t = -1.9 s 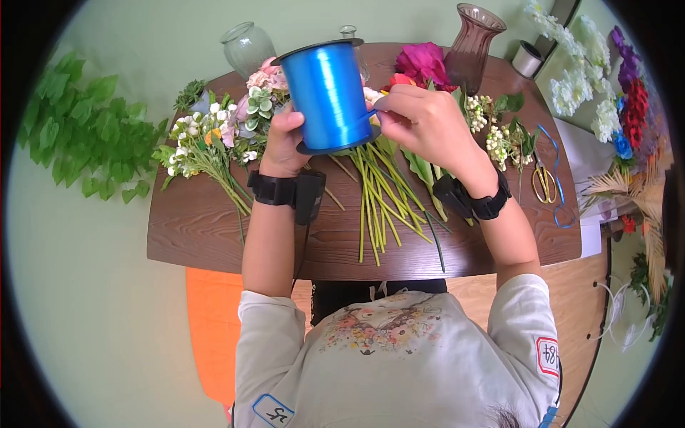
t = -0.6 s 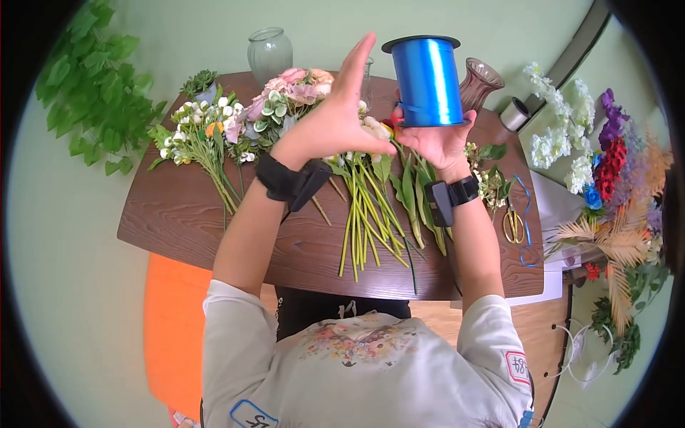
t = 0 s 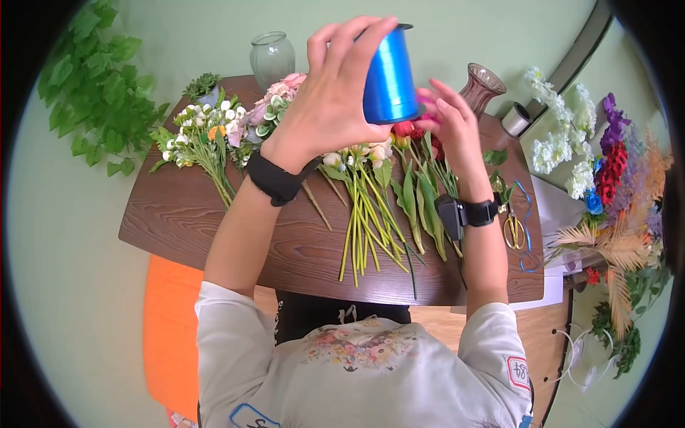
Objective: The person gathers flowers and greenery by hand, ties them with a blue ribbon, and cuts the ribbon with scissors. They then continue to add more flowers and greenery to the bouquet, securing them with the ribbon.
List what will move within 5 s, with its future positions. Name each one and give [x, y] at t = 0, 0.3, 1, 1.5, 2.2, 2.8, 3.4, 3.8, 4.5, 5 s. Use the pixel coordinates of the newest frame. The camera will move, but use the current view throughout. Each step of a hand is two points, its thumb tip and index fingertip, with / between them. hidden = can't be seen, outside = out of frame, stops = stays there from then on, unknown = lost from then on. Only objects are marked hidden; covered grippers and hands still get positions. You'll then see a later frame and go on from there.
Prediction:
spool of blue ribbon: [386, 74] [384, 85] [388, 94] [383, 96] [432, 83] [431, 102] [430, 120] [425, 125] [422, 121] [413, 125]
left hand: [385, 120]/[394, 22] [391, 126]/[418, 35] [381, 134]/[425, 51] [384, 136]/[425, 63] [389, 139]/[372, 65] [389, 147]/[398, 136] [389, 160]/[392, 153] [377, 157]/[380, 149] [378, 161]/[382, 150] [384, 170]/[387, 154]
right hand: [439, 99]/[428, 82] [408, 124]/[411, 109] [408, 134]/[416, 124] [399, 141]/[422, 70] [450, 112]/[412, 81] unknown

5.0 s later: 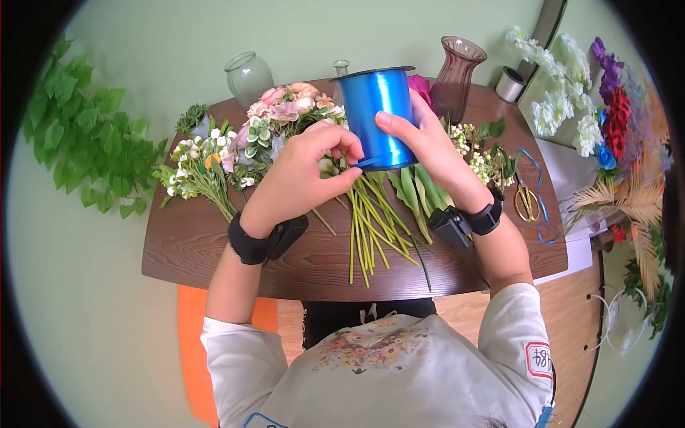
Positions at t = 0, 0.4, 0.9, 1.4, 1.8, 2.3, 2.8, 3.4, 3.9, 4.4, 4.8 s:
spool of blue ribbon: [379, 119] [379, 121] [380, 135] [367, 136] [345, 148] [351, 147] [305, 148] [315, 132] [302, 148] [309, 170] [312, 172]
left hand: [355, 172]/[355, 156] [361, 177]/[352, 157] [351, 174]/[344, 161] [363, 181]/[343, 137] [358, 190]/[337, 133] [355, 176]/[337, 126] [260, 136]/[302, 101] [274, 129]/[292, 108] [243, 129]/[300, 105] [253, 142]/[322, 110] [260, 138]/[327, 118]
right hand: [380, 114]/[383, 92] [370, 126]/[386, 90] [381, 121]/[366, 103] [351, 138]/[375, 98] [350, 130]/[355, 100] [348, 139]/[342, 104] [336, 160]/[333, 116] [334, 169]/[350, 120] [359, 161]/[357, 157] [367, 209]/[366, 199] [363, 207]/[363, 203]

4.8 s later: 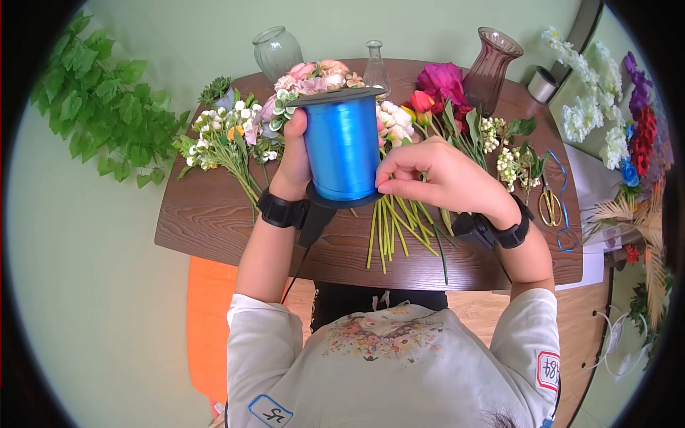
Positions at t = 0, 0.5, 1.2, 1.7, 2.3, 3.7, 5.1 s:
spool of blue ribbon: [341, 148] [352, 141] [350, 145] [344, 144] [348, 146] [361, 152] [429, 137]
left hand: [289, 107]/[359, 94] [316, 92]/[366, 103] [316, 107]/[349, 100] [303, 128]/[338, 96] [298, 113]/[345, 89] [306, 109]/[383, 102] [402, 92]/[437, 109]
right hand: [391, 189]/[392, 185] [398, 186]/[394, 178] [395, 182]/[396, 172] [404, 172]/[401, 158] [406, 176]/[402, 171] [415, 187]/[422, 184] [480, 188]/[476, 180]

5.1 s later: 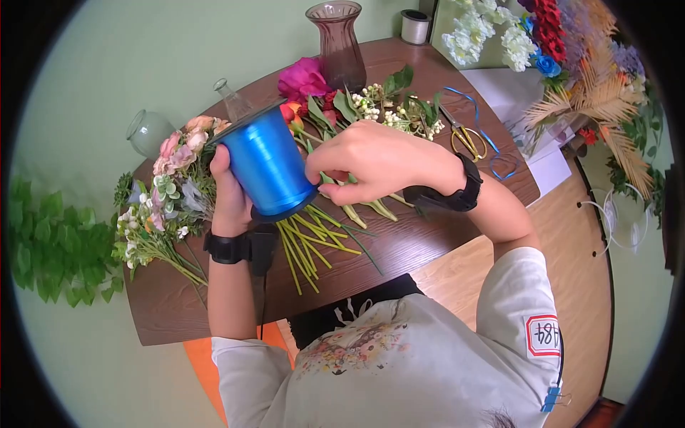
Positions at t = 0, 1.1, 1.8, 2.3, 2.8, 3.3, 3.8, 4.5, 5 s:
spool of blue ribbon: [267, 163] [264, 170] [238, 184] [243, 191] [241, 189] [231, 176] [232, 179] [231, 216] [241, 222]
gold-handled scissors: [459, 131] [459, 131] [459, 131] [459, 131] [459, 131] [459, 131] [459, 131] [457, 129] [427, 121]
left hand: [211, 144]/[268, 127] [219, 147]/[260, 134] [200, 171]/[232, 145] [205, 177]/[233, 149] [209, 174]/[234, 147] [227, 192]/[207, 162] [243, 183]/[214, 155] [229, 224]/[212, 214] [264, 241]/[253, 251]
right hand: [332, 187]/[325, 181] [327, 193]/[328, 186] [302, 200]/[293, 193] [290, 213]/[294, 207] [294, 218]/[293, 206] [434, 125]/[431, 111] [472, 144]/[475, 135] [462, 135]/[473, 135] [442, 129]/[438, 113]

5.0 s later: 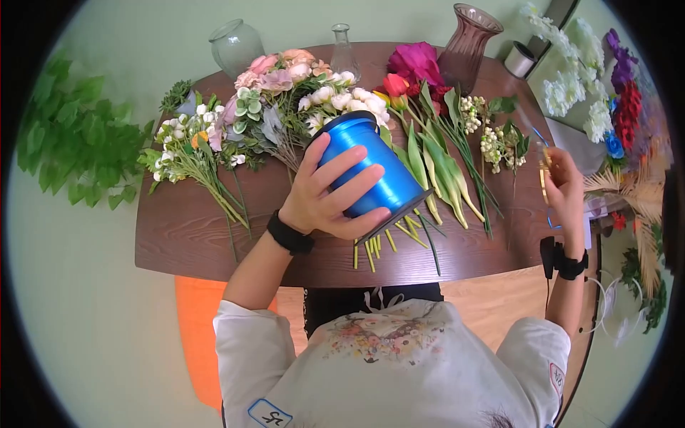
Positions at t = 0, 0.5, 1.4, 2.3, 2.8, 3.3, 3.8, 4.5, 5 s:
spool of blue ribbon: [367, 174] [367, 183] [379, 181] [393, 172] [397, 171] [398, 172] [399, 172] [391, 171] [391, 167]
gold-handled scissors: [543, 158] [471, 154] [453, 152] [463, 154] [464, 156] [468, 158] [467, 157] [454, 159] [450, 160]
left hand: [374, 204]/[385, 212] [380, 210]/[393, 226] [387, 213]/[404, 226] [399, 201]/[420, 208] [401, 199]/[422, 205] [398, 197]/[419, 200] [398, 196]/[419, 199] [401, 197]/[423, 204] unknown
right hand: [545, 170]/[546, 155] [470, 176]/[488, 142] [459, 176]/[477, 146] [461, 181]/[481, 155] [462, 182]/[481, 156] [465, 184]/[486, 161] [463, 183]/[486, 159] [457, 184]/[481, 169] [455, 186]/[478, 171]

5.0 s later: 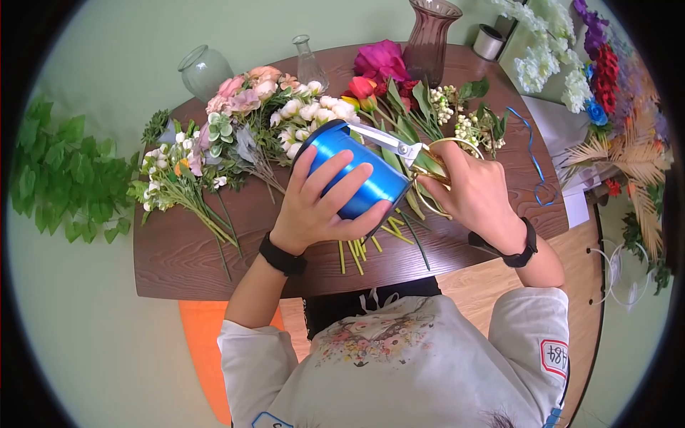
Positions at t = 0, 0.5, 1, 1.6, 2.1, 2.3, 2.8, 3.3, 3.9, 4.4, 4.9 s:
spool of blue ribbon: [353, 171] [352, 167] [369, 153] [367, 161] [363, 168] [335, 155] [269, 122] [285, 119] [302, 121] [296, 162] [306, 152]
gold-handled scissors: [413, 154] [412, 151] [414, 143] [401, 141] [412, 128] [450, 114] [506, 149] [526, 166] [509, 171] stops
right hand: [424, 179]/[445, 161] [426, 178]/[437, 153] [412, 164]/[430, 141] [412, 168]/[425, 143] [421, 152]/[441, 131] [457, 133]/[474, 124] [512, 152]/[524, 160] [521, 168]/[531, 174] [514, 140]/[520, 134] [363, 194]/[333, 134] [368, 165]/[358, 139]

